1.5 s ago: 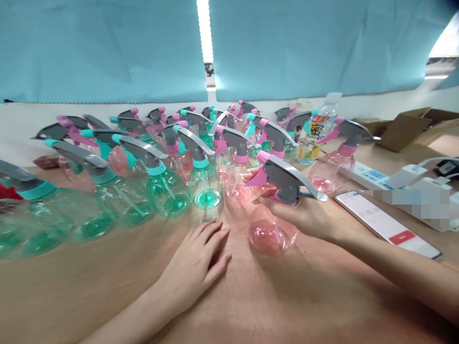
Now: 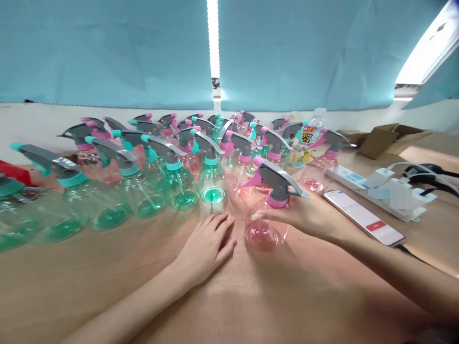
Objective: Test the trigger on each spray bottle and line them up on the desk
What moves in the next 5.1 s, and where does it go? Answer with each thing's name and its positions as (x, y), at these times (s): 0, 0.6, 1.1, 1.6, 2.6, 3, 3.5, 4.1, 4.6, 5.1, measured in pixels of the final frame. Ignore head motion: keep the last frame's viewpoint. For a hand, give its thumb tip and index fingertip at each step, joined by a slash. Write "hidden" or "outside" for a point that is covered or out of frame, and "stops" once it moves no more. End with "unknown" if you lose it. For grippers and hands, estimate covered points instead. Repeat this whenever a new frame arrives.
pink spray bottle with grey and pink trigger head: (270, 208) (271, 224) (319, 184) (303, 167) (295, 160) stops
pink spray bottle with grey and pink trigger head: (324, 163) (324, 163) (324, 163) (324, 163) (324, 163) (324, 163) (324, 163) (356, 145) (331, 188) (263, 219)
left hand: (234, 238)/(236, 224) (239, 241)/(241, 230) (273, 233)/(275, 221) (283, 221)/(286, 210) (289, 213)/(290, 202) (290, 212)/(291, 201) (294, 211)/(298, 204) (314, 206)/(317, 205) (309, 220)/(296, 185) (271, 249)/(262, 210)
right hand: (261, 213)/(260, 192) (275, 248)/(265, 205) (319, 196)/(316, 180) (299, 169)/(307, 164) (291, 162)/(297, 159) (300, 164)/(304, 153) (328, 157)/(329, 154) (344, 141)/(341, 142) (320, 188)/(314, 180) (263, 224)/(262, 200)

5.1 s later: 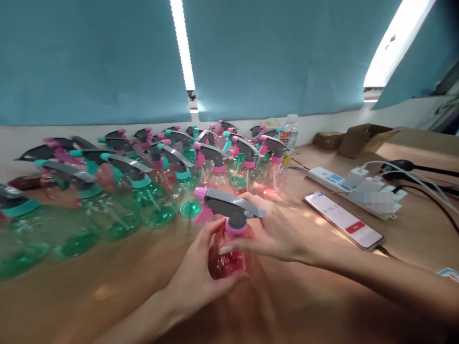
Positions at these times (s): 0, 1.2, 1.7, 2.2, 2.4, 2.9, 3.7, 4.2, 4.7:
pink spray bottle with grey and pink trigger head: (232, 237) (230, 216) stops
left hand: (245, 269)/(235, 225) (214, 267)/(216, 232) (213, 265)/(216, 239) stops
right hand: (228, 244)/(230, 217) (219, 211)/(221, 202) (217, 215)/(205, 183) (219, 214)/(206, 190) (220, 212)/(216, 199) (220, 210)/(219, 206) (218, 213)/(210, 185) stops

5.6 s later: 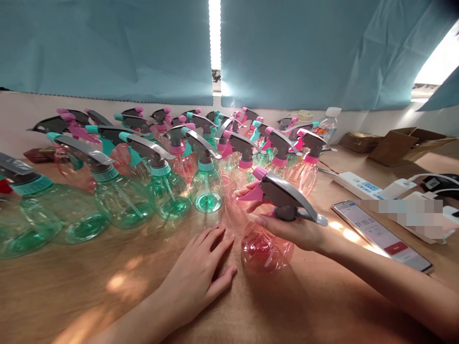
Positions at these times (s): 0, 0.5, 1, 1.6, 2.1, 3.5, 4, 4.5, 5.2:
right hand: (250, 220)/(243, 192) (255, 215)/(261, 212) (252, 219)/(245, 204) (252, 221)/(239, 191) (252, 219)/(238, 192) (251, 218)/(241, 188) (251, 219)/(244, 186) (254, 218)/(250, 199) (251, 224)/(238, 184)

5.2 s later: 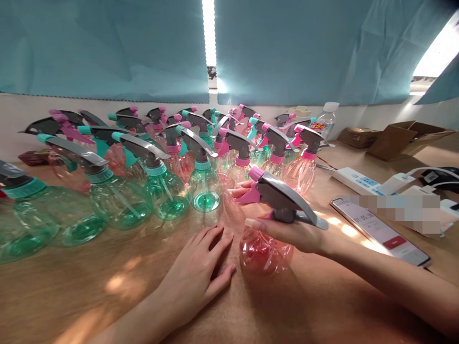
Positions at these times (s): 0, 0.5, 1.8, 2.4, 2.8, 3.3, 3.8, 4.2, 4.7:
pink spray bottle with grey and pink trigger head: (273, 226) (273, 225) (273, 218) (302, 214) (297, 214) (297, 214) (301, 218) stops
right hand: (247, 223)/(234, 183) (248, 223)/(234, 196) (250, 212)/(239, 180) (276, 206)/(287, 205) (273, 206)/(268, 198) (273, 205)/(275, 205) (278, 210)/(275, 203) (279, 213)/(270, 200) (277, 212)/(266, 192)

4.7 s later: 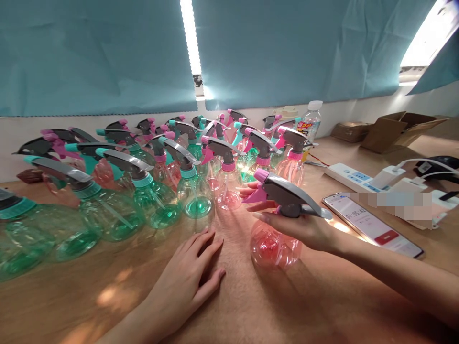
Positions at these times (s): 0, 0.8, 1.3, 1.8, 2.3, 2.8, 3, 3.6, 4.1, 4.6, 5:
pink spray bottle with grey and pink trigger head: (280, 222) (280, 222) (280, 222) (280, 221) (281, 222) (282, 222) (282, 222) (283, 221) (285, 222) (353, 169) (325, 156)
right hand: (258, 218)/(246, 198) (257, 218)/(247, 195) (258, 216)/(244, 192) (258, 217)/(246, 196) (260, 213)/(255, 205) (260, 212)/(249, 200) (261, 213)/(246, 196) (257, 216)/(247, 197) (282, 241)/(282, 221) (351, 166)/(344, 166) (324, 149)/(323, 154)

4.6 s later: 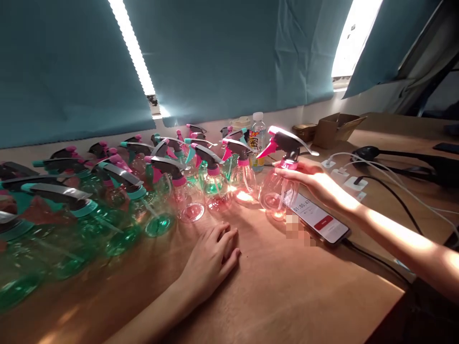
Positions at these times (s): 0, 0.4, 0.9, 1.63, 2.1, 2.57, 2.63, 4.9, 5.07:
pink spray bottle with grey and pink trigger head: (283, 174) (271, 163) (267, 164) (267, 171) stops
green spray bottle with grey and teal trigger head: hidden hidden hidden hidden outside outside outside (192, 255) (185, 249)
left hand: (235, 250)/(239, 235) (250, 236)/(253, 224) (259, 227)/(261, 213) (233, 256)/(240, 241) outside/(101, 333) outside outside (216, 283)/(191, 231) (213, 285)/(188, 228)
right hand: (277, 173)/(276, 172) (267, 158)/(269, 161) (262, 162)/(263, 162) (242, 224)/(241, 212) outside/(80, 335) outside outside (167, 250)/(164, 226) (158, 242)/(166, 236)

